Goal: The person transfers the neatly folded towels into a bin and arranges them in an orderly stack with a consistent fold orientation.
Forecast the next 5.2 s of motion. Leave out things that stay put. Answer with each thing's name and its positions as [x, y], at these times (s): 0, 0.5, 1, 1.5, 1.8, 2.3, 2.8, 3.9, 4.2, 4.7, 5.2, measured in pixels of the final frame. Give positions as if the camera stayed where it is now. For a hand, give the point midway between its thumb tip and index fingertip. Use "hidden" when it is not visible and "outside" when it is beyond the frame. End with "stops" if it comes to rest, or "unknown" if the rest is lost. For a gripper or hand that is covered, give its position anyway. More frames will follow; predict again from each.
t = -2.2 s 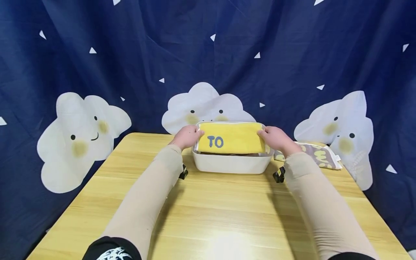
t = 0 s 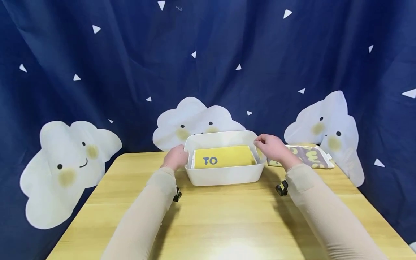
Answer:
gray folded towel with yellow letters: [304, 157] [304, 157] [304, 157] [304, 157] [297, 157] [298, 157] [298, 158] [306, 176] [307, 181] [312, 194] [305, 197]
right hand: [255, 142] [267, 145] [281, 147] [286, 149] [283, 151] [281, 156] [281, 161] [291, 179] [293, 185] [297, 198] [290, 205]

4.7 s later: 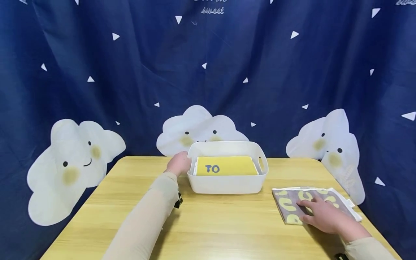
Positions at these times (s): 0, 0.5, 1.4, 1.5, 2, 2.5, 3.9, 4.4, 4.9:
gray folded towel with yellow letters: [314, 206] [307, 209] [262, 218] [256, 218] [230, 220] [230, 219] [231, 219] [231, 220] [230, 209]
left hand: [188, 159] [187, 160] [188, 160] [188, 160] [188, 160] [189, 156] [197, 224] [195, 224] [192, 213]
right hand: [298, 210] [291, 216] [249, 226] [243, 227] [215, 228] [216, 225] [261, 220] [260, 218] [262, 208]

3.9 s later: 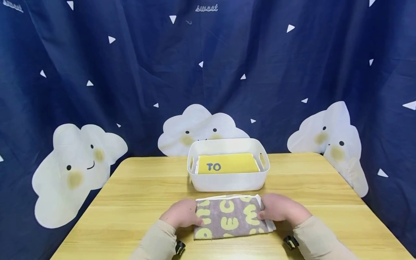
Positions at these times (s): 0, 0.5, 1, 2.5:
gray folded towel with yellow letters: [232, 217] [232, 217] [231, 207] [226, 154]
left hand: [198, 222] [197, 222] [193, 212] [196, 156]
right hand: [262, 217] [261, 215] [262, 204] [252, 150]

